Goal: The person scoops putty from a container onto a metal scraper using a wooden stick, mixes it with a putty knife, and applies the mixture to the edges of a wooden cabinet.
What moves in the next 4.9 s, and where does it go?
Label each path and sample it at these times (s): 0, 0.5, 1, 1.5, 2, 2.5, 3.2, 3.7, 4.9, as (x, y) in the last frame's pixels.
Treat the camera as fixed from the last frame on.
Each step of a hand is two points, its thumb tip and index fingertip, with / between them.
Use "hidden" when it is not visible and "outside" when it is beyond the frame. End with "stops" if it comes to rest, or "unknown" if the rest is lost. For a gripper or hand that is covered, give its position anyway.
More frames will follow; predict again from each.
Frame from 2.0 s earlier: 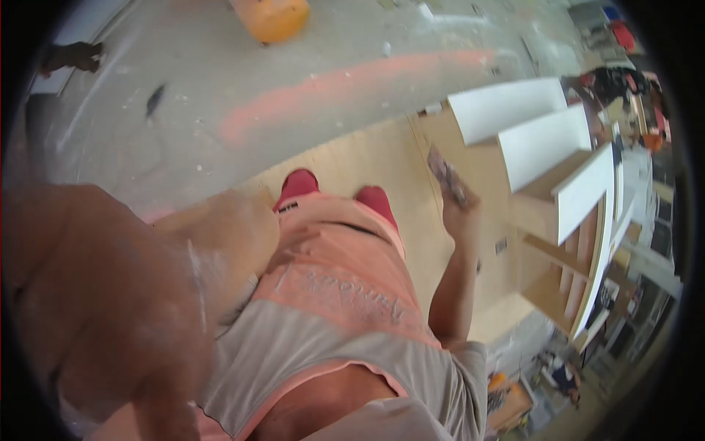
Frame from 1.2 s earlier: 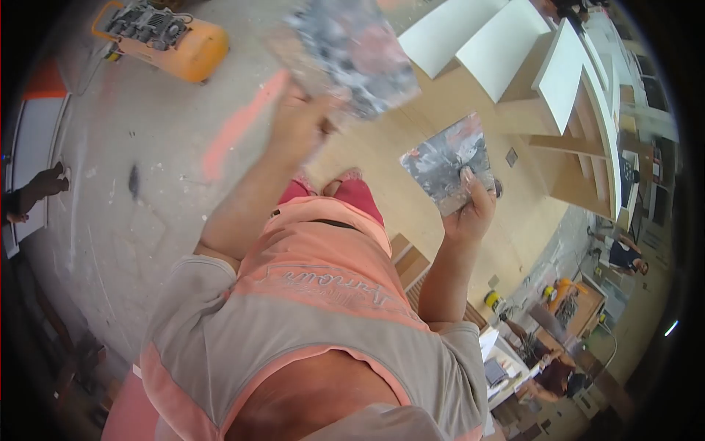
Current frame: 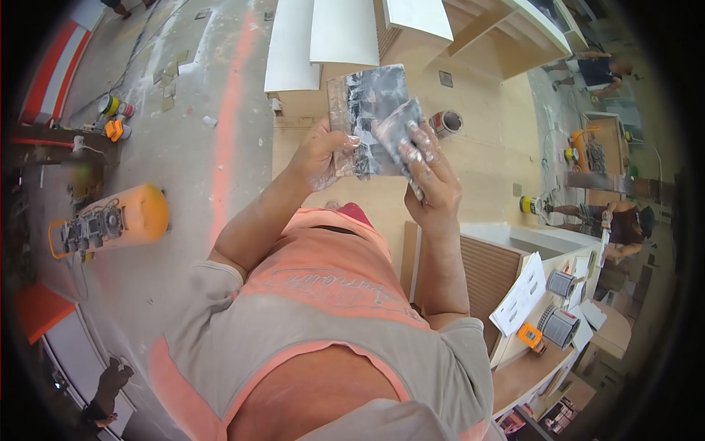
wide metal scraper with wooden grip: (367, 117) (349, 116) (335, 113) (253, 73) (320, 119) (326, 140) (292, 107) (299, 31) (297, 28)
small metal putty knife: (405, 141) (400, 128) (408, 118) (364, 143) (357, 143) (379, 161) (359, 125) (421, 95) (430, 54)
left hand: (352, 141)/(369, 120) (333, 130)/(345, 111) (320, 130)/(331, 109) (245, 95)/(245, 74) (295, 154)/(312, 139) (311, 161)/(324, 137) (277, 117)/(286, 103) (279, 39)/(288, 23) (284, 20)/(296, 21)
right hand: (416, 172)/(400, 147) (429, 154)/(401, 125) (427, 141)/(401, 113) (366, 146)/(366, 131) (366, 140)/(367, 126) (390, 181)/(370, 154) (374, 158)/(351, 134) (416, 105)/(421, 90) (425, 53)/(433, 54)

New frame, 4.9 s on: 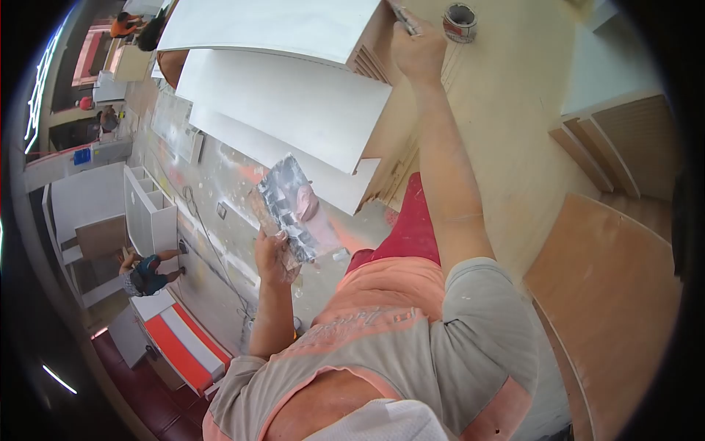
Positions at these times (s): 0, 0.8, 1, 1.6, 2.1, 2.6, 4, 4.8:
wide metal scraper with wooden grip: (295, 212) (294, 214) (296, 216) (297, 224) (291, 160) (354, 154) (277, 147) (296, 150)
small metal putty knife: (402, 17) (413, 17) (407, 30) (410, 73) (376, 175) (444, 173) (413, 98) (407, 86)
left hand: (277, 233)/(281, 206) (278, 235)/(278, 205) (278, 239)/(281, 209) (280, 244)/(284, 217) (282, 185)/(281, 159) (328, 179)/(330, 145) (253, 177)/(263, 153) (273, 170)/(278, 152)
right hand: (400, 24)/(403, 11) (420, 11)/(417, 2) (403, 31)/(402, 20) (410, 77)/(416, 59) (402, 192)/(378, 176) (452, 182)/(449, 154) (414, 104)/(416, 91) (405, 97)/(410, 82)

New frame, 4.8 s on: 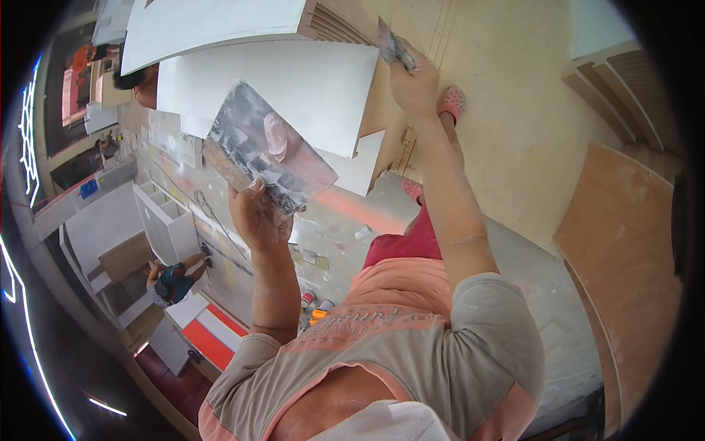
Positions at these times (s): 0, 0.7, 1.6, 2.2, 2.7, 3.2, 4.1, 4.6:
wide metal scraper with wooden grip: (270, 151) (263, 161) (290, 137) (239, 141) (245, 161) (253, 169) (257, 174) (254, 176)
small metal putty knife: (394, 46) (388, 56) (436, 160) (413, 64) (394, 63) (375, 45) (362, 24) (378, 23)
left hand: (248, 182)/(250, 158) (242, 192)/(248, 167) (290, 170)/(278, 144) (237, 172)/(229, 146) (230, 195)/(227, 165) (241, 202)/(233, 170) (247, 206)/(241, 174) (246, 210)/(237, 174)
right hand: (394, 59)/(397, 41) (387, 48)/(386, 53) (454, 176)/(433, 155) (410, 79)/(412, 56) (392, 66)/(394, 55) (376, 54)/(375, 36) (361, 37)/(360, 34) (381, 28)/(378, 19)

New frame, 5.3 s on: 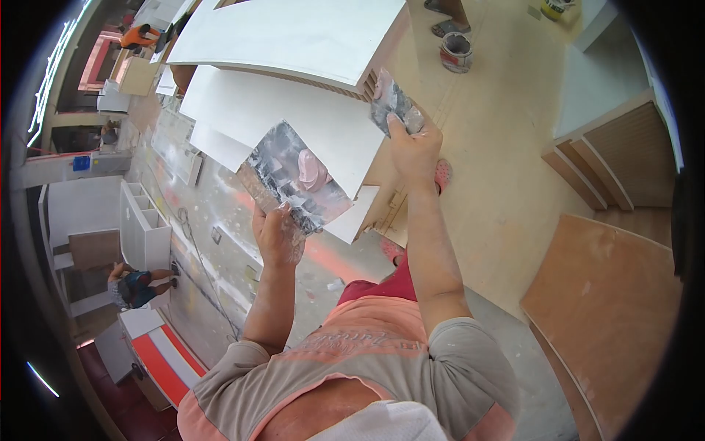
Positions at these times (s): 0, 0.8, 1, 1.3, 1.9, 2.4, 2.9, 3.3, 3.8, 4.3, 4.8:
wide metal scraper with wooden grip: (294, 180) (310, 159) (302, 156) (297, 170) (449, 244) (516, 243) (428, 196) (406, 190) (384, 211) (382, 208) (391, 207)
small metal putty knife: (395, 106) (381, 189) (392, 184) (435, 224) (594, 267) (545, 230) (481, 171) (438, 182) (423, 116) (410, 108) (408, 123)
left hand: (281, 204)/(278, 177) (299, 185)/(300, 157) (294, 188)/(290, 159) (300, 211)/(292, 174) (428, 263)/(437, 234) (497, 265)/(492, 222) (423, 207)/(415, 194) (406, 200)/(399, 189) (385, 226)/(372, 216) (382, 224)/(371, 211) (390, 222)/(382, 209)
right hand: (393, 119)/(397, 102) (379, 198)/(374, 175) (407, 201)/(389, 176) (448, 236)/(446, 197) (581, 286)/(604, 247) (546, 244)/(540, 232) (486, 178)/(485, 167) (451, 182)/(439, 186) (433, 118)/(422, 119) (418, 114)/(405, 114) (417, 128)/(404, 128)

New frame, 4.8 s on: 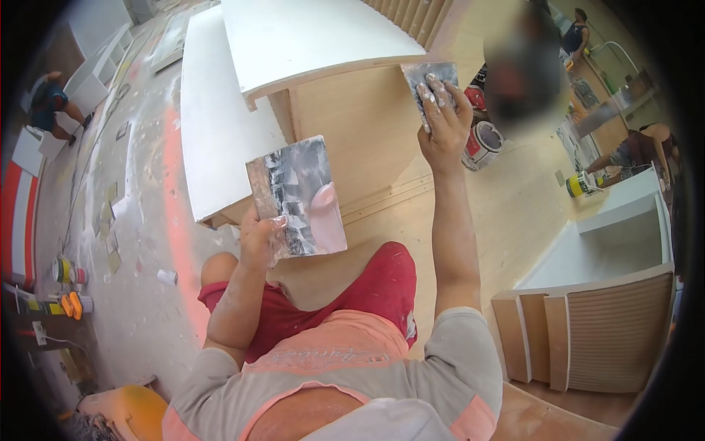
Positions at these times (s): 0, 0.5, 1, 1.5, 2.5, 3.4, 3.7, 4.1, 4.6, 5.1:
wide metal scraper with wooden grip: (297, 198) (295, 201) (295, 206) (289, 203) (279, 193) (304, 184) (210, 175) stops
small metal putty knife: (431, 90) (428, 89) (412, 87) (394, 90) (397, 106) (374, 224) (403, 157) (401, 97) (387, 116) (372, 116)
left hand: (277, 220)/(281, 192) (275, 220)/(280, 193) (274, 225)/(282, 199) (268, 222)/(278, 195) (265, 219)/(267, 196) (306, 217)/(297, 182) (209, 205)/(197, 177) (199, 206)/(194, 172) stops
right hand: (432, 114)/(422, 88) (420, 106)/(413, 86) (405, 111)/(397, 86) (390, 118)/(378, 89) (396, 122)/(400, 101) (411, 238)/(379, 229) (407, 179)/(391, 152) (398, 123)/(387, 95) (392, 141)/(378, 113) (366, 138)/(354, 114)

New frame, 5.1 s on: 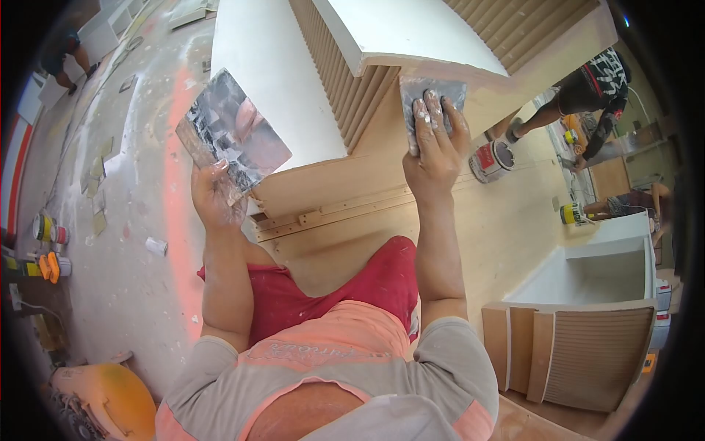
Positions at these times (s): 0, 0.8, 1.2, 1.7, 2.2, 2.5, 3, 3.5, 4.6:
wide metal scraper with wooden grip: (232, 136) (236, 134) (238, 136) (264, 154) (256, 150) (256, 149) (248, 161) (222, 152) (257, 155)
small metal putty knife: (433, 110) (414, 100) (397, 96) (371, 196) (484, 105) (391, 118) (387, 194) (402, 149) (399, 153)
left hand: (215, 166)/(216, 129) (218, 166)/(217, 136) (219, 165)/(217, 139) (253, 198)/(243, 159) (234, 187)/(234, 148) (243, 181)/(239, 150) (248, 196)/(235, 159) (223, 184)/(210, 152) (249, 183)/(245, 153)
right hand: (419, 130)/(418, 104) (395, 127)/(395, 96) (383, 119)/(375, 94) (387, 214)/(368, 193) (477, 116)/(488, 97) (399, 142)/(403, 108) (395, 207)/(378, 183) (408, 167)/(413, 135) (397, 168)/(400, 142)

